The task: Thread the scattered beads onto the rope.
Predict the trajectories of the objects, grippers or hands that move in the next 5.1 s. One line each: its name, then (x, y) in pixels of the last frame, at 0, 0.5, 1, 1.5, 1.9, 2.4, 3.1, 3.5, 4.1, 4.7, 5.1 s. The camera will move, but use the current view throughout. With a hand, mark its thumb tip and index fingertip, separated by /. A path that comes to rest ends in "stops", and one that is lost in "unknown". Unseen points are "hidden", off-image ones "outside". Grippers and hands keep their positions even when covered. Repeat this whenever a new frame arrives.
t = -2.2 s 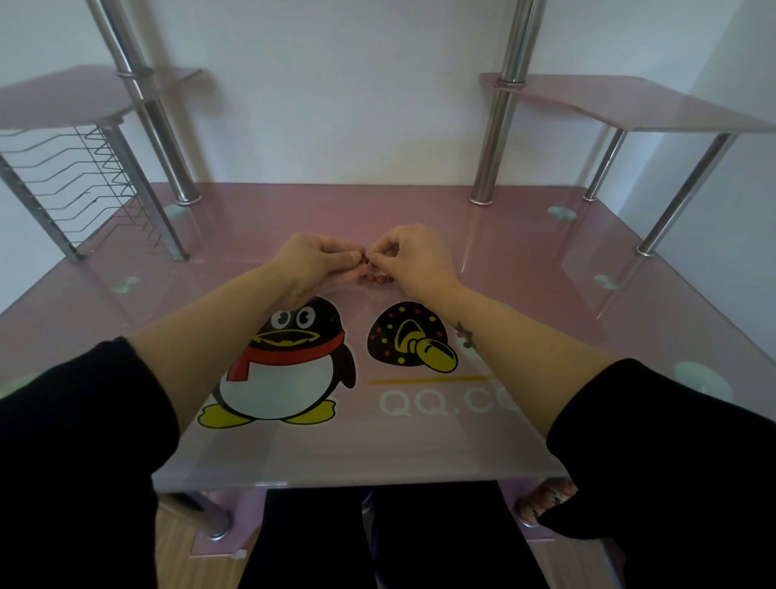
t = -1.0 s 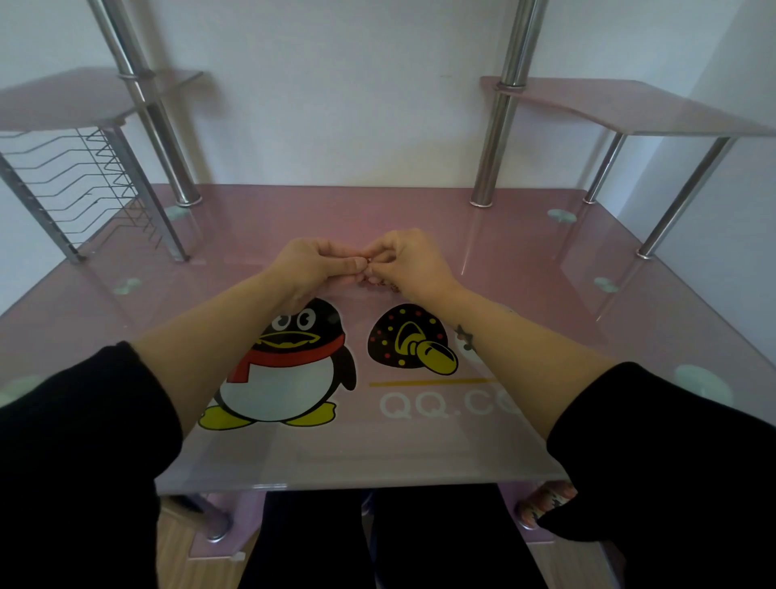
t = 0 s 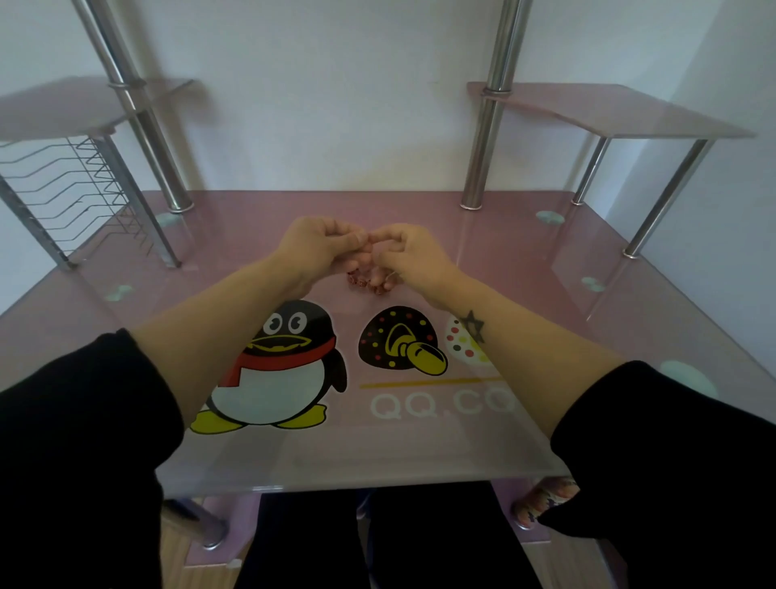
rope strung with red-brown beads: (371, 284) (376, 283) (384, 282) (371, 285) (376, 287) (381, 287) (384, 289) (395, 289) (381, 288) stops
red-brown bead: hidden hidden (399, 261) (399, 261) (399, 261) (399, 261) (399, 260) (390, 256) (374, 249) (373, 243) (366, 247)
left hand: (363, 238)/(365, 241) (357, 244)/(362, 242) (384, 254)/(376, 258) (359, 257)/(350, 264) (371, 272)/(355, 272) (376, 247)/(371, 247) (400, 258)/(399, 257) (402, 271)/(405, 268) (371, 256)/(375, 246) (374, 252)/(373, 243) (370, 254)/(364, 244)
right hand: (379, 258)/(368, 243) (400, 257)/(396, 260) (417, 253)/(412, 260) (423, 258)/(417, 267) (424, 258)/(421, 267) (419, 255)/(414, 264) (421, 260)/(425, 272) (423, 258)/(431, 269) (392, 248)/(391, 252) (380, 240)/(379, 244) (386, 245)/(383, 249)

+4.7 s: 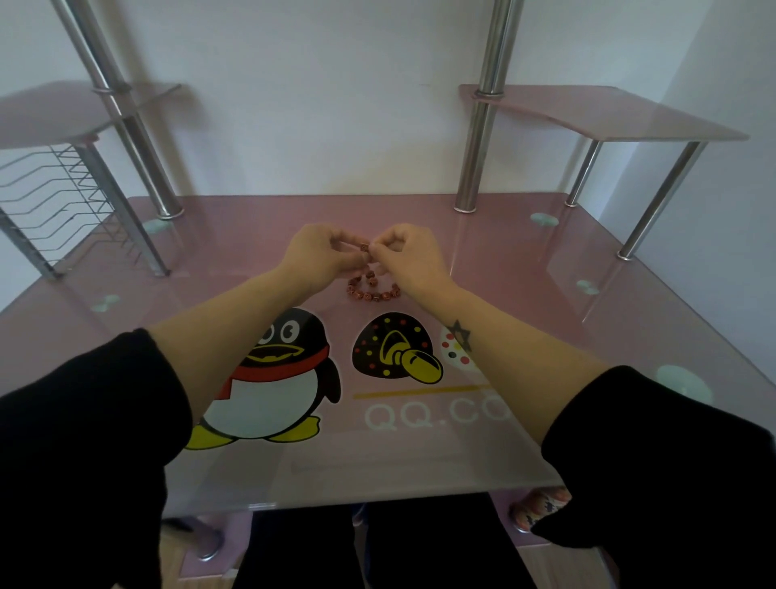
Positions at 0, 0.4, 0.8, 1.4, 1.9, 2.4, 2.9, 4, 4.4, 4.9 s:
red-brown bead: (366, 249) (359, 253) (359, 259) (357, 263) (359, 265) (361, 265) (360, 263) (378, 268) hidden hidden
left hand: (367, 258)/(366, 249) (363, 260)/(357, 249) (364, 267)/(358, 256) (360, 275)/(355, 261) (362, 277)/(359, 263) (361, 275)/(360, 265) (364, 273)/(359, 254) (378, 249)/(375, 238) (377, 238)/(375, 229) (380, 281)/(378, 276)
right hand: (373, 246)/(372, 250) (379, 250)/(376, 255) (376, 254)/(374, 258) (372, 263)/(373, 267) (372, 263)/(371, 272) (366, 266)/(367, 274) (371, 266)/(369, 256) (384, 273)/(380, 264) (385, 254)/(385, 253) (397, 262)/(397, 273)

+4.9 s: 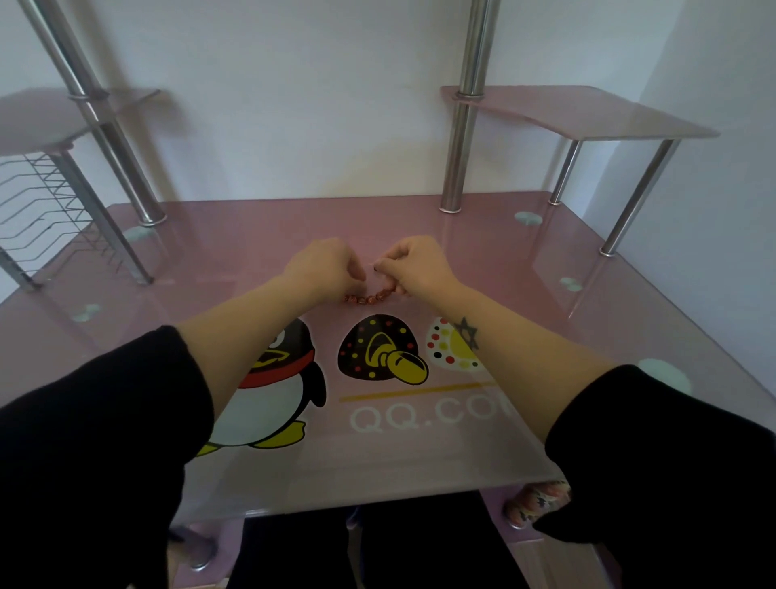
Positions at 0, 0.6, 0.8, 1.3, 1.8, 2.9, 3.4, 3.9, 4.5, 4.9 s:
red-brown bead: (353, 278) (348, 270) (348, 270) (351, 270) (352, 271) (355, 269) (379, 267) (379, 267) (364, 265) (354, 264)
left hand: (366, 283)/(363, 278) (343, 277)/(349, 266) (344, 276)/(347, 264) (345, 278)/(350, 267) (347, 279)/(352, 269) (355, 279)/(356, 268) (366, 260)/(364, 251) (373, 253)/(374, 247) (368, 251)/(371, 248) (349, 270)/(354, 262)
right hand: (381, 264)/(381, 275) (366, 263)/(367, 266) (365, 265)/(365, 269) (362, 268)/(364, 271) (361, 271)/(366, 274) (364, 277)/(358, 268) (381, 277)/(376, 254) (397, 264)/(397, 275) (389, 254)/(392, 262) (371, 258)/(372, 262)

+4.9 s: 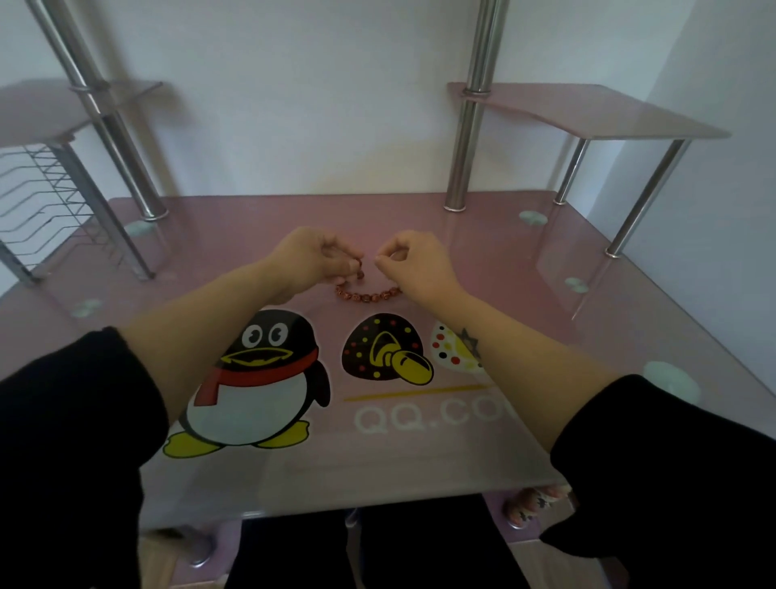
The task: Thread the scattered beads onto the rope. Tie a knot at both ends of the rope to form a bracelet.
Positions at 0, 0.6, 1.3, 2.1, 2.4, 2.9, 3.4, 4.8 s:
rope strung with red-brown beads: (364, 296) (363, 297) (364, 297) (365, 297) (365, 297) (365, 295) (371, 296) (367, 278)
red-brown bead: (359, 262) (358, 263) (364, 265) (366, 263) (372, 263) (380, 262) hidden hidden
left hand: (354, 268)/(359, 260) (352, 271)/(358, 261) (359, 276)/(362, 266) (365, 276)/(362, 268) (369, 272)/(371, 272) (375, 248)/(371, 258) (383, 235)/(376, 245) (366, 239)/(371, 241)
right hand: (376, 256)/(378, 260) (374, 259)/(375, 262) (372, 260)/(375, 263) (371, 272)/(367, 253) (376, 274)/(372, 255) (378, 270)/(383, 258) (401, 249)/(399, 252) (359, 217)/(357, 225)

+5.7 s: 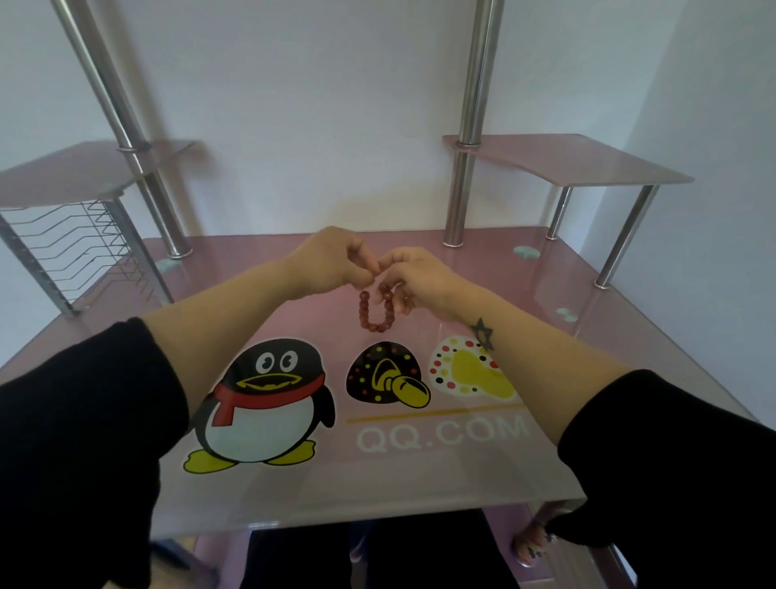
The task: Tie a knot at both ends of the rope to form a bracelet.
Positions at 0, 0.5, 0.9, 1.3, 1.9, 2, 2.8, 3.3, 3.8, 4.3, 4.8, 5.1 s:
rope strung with red-brown beads: (376, 308) (371, 297) (377, 299) (373, 303) (369, 298) (365, 298) (375, 298) (389, 295) (388, 291) (395, 293) (365, 295) (372, 292)
left hand: (368, 283)/(373, 275) (375, 260)/(380, 258) (377, 262)/(383, 260) (371, 265)/(377, 262) (367, 266)/(372, 266) (371, 269)/(378, 268) (375, 264)/(376, 264) (375, 254)/(375, 256) (375, 254)/(372, 255) (374, 257)/(373, 259) (363, 250)/(361, 251) (348, 262)/(346, 265)
right hand: (390, 281)/(373, 274) (379, 264)/(375, 276) (382, 272)/(382, 276) (384, 275)/(385, 280) (378, 270)/(382, 272) (377, 278)/(379, 279) (380, 266)/(369, 273) (383, 269)/(370, 269) (381, 265)/(373, 263) (376, 267)/(374, 273) (394, 249)/(391, 253) (401, 262)/(394, 267)

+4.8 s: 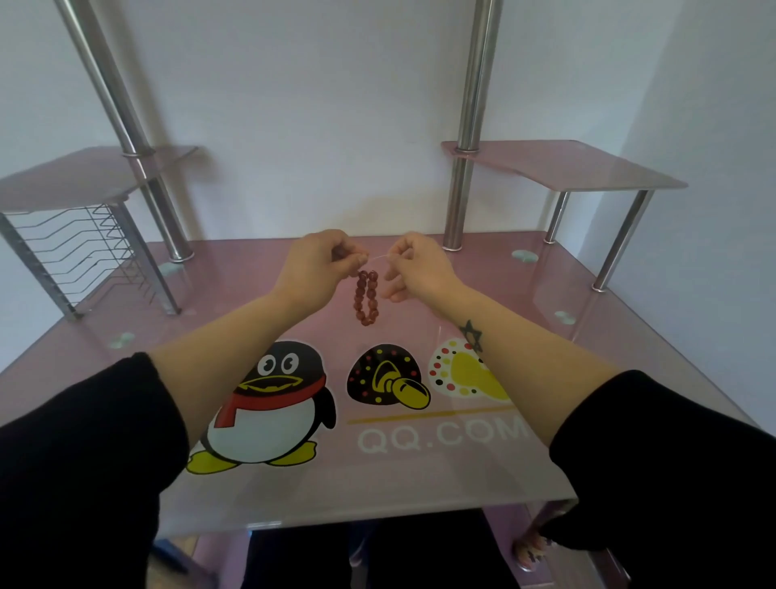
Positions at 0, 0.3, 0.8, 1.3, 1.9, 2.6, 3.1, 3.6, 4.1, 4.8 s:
rope strung with red-brown beads: (366, 298) (372, 295) (357, 310) (367, 317) (369, 317) (368, 317) (370, 317) (368, 317) (375, 322) (375, 318)
left hand: (363, 254)/(362, 255) (349, 265)/(348, 268) (347, 268)/(351, 267) (369, 278)/(371, 282) (366, 282)/(366, 283) (364, 295)/(359, 277) (366, 282)/(359, 261) (371, 284)/(360, 270) (361, 290)/(358, 286) (366, 283)/(363, 278)
right hand: (394, 253)/(391, 257) (401, 266)/(394, 271) (392, 268)/(390, 273) (368, 255)/(368, 257) (371, 284)/(368, 281) (373, 288)/(378, 287) (375, 278)/(375, 283) (374, 288)/(375, 290) (388, 282)/(390, 286) (376, 291)/(373, 288)

